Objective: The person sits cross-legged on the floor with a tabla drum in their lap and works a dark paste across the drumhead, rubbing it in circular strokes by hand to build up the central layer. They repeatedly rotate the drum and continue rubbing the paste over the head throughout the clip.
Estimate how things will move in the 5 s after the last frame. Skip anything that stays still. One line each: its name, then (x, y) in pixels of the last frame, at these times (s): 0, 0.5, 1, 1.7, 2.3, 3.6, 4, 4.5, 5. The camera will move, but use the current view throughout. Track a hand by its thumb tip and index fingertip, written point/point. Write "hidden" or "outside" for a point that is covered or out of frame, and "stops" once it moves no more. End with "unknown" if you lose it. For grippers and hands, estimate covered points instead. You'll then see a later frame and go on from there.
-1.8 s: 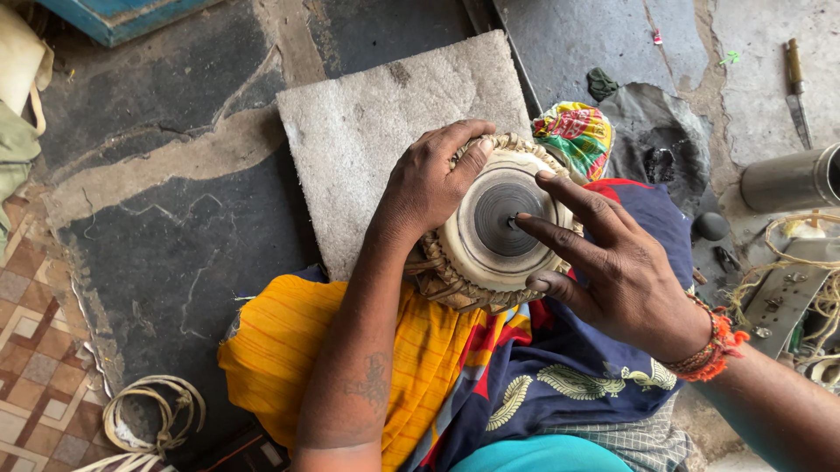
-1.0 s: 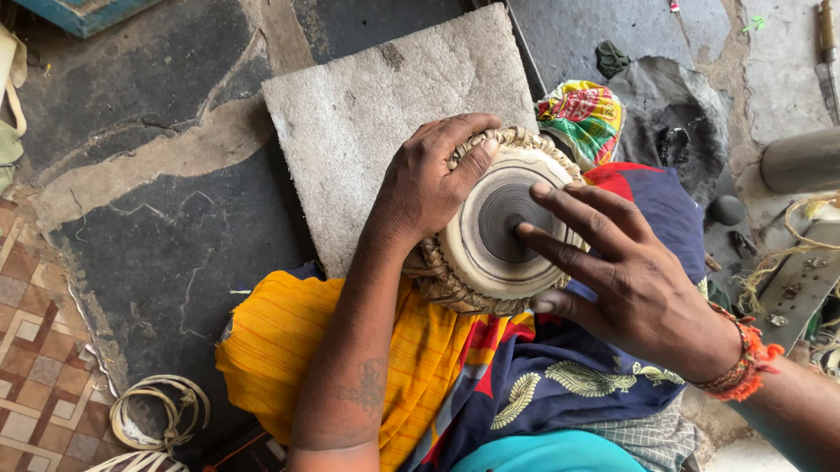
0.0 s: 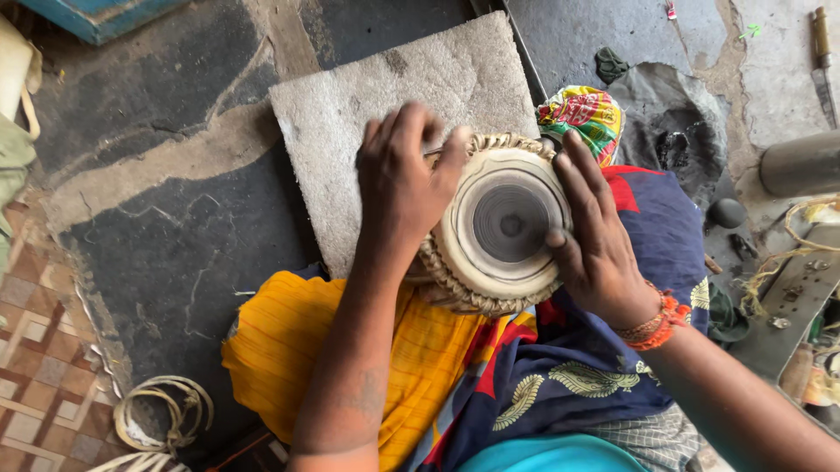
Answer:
tabla drum with black center patch: (507, 223) (510, 227) (505, 211) (493, 198) (501, 222) (493, 221) (496, 226) (497, 228) (490, 226)
left hand: (459, 135)/(436, 139) (491, 151)/(491, 132) (486, 127)/(489, 114) (462, 114)/(453, 118) (474, 135)/(452, 143) (482, 137)/(482, 123) (477, 139)/(486, 131) (472, 145)/(482, 136) (469, 139)/(475, 132)
right hand: (544, 232)/(559, 162) (532, 291)/(517, 224) (517, 266)/(511, 200) (513, 232)/(529, 165) (520, 291)/(501, 224) (540, 216)/(540, 151) (522, 296)/(508, 224) (509, 305)/(496, 236) (509, 290)/(505, 222)

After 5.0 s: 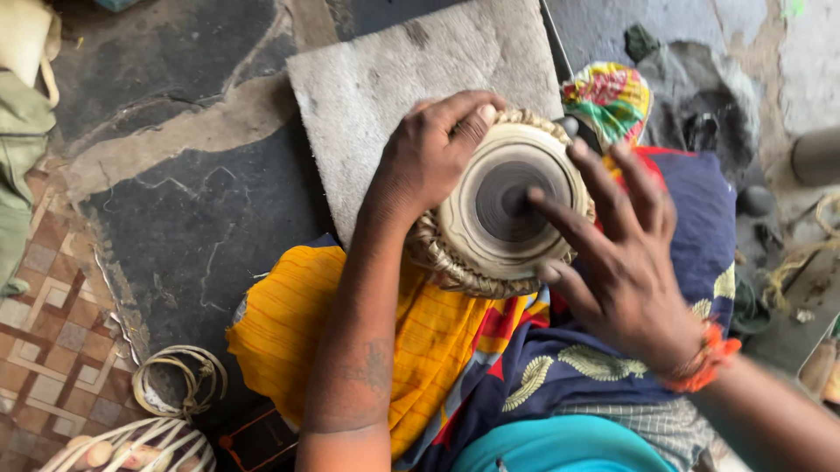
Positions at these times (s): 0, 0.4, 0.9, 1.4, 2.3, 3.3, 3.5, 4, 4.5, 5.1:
tabla drum with black center patch: (509, 203) (512, 203) (521, 205) (512, 201) (516, 209) (521, 197) (525, 207) (526, 208) (526, 159) (522, 205)
left hand: (491, 112)/(498, 106) (499, 93)/(485, 62) (494, 103)/(507, 103) (471, 108)/(460, 113) (498, 112)/(509, 113) (510, 103)/(521, 99) (512, 114)/(523, 106) (509, 112)/(521, 103) (511, 58)/(517, 58) (530, 95)/(500, 62)
right hand: (528, 268)/(527, 198) (560, 196)/(570, 129) (534, 279)/(518, 212) (530, 261)/(527, 191) (534, 291)/(523, 212) (562, 246)/(566, 168) (548, 277)/(536, 208) (548, 277)/(543, 204) (542, 213)/(564, 141) (551, 235)/(581, 166)

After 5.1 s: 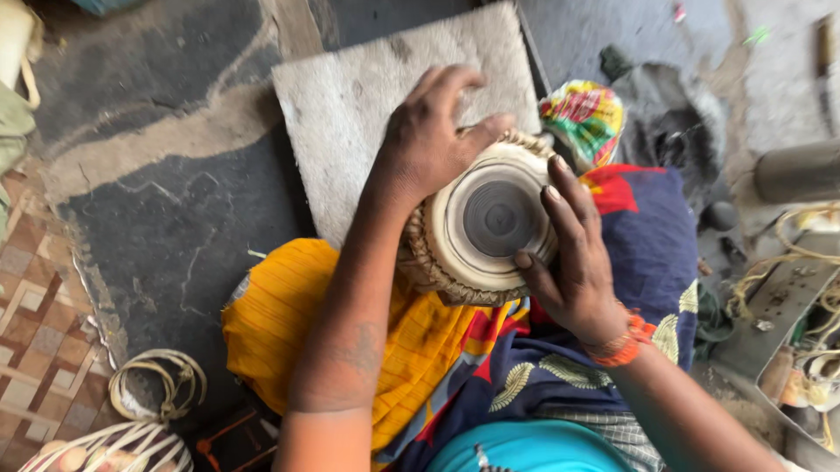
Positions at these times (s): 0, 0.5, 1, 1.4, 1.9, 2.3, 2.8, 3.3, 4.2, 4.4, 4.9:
left hand: (502, 115)/(475, 81) (508, 140)/(521, 128) (505, 138)/(519, 129) (508, 140)/(518, 129) (450, 117)/(443, 100) (490, 133)/(501, 122) (490, 137)/(502, 125) (492, 141)/(505, 128) (499, 142)/(507, 124) stops
right hand: (519, 248)/(546, 185) (512, 305)/(499, 232) (517, 296)/(511, 224) (507, 312)/(495, 240) (524, 280)/(531, 207) (528, 299)/(518, 226) (519, 296)/(506, 217) (507, 293)/(495, 219) (514, 308)/(500, 235) (509, 301)/(493, 230) (501, 294)/(497, 224)

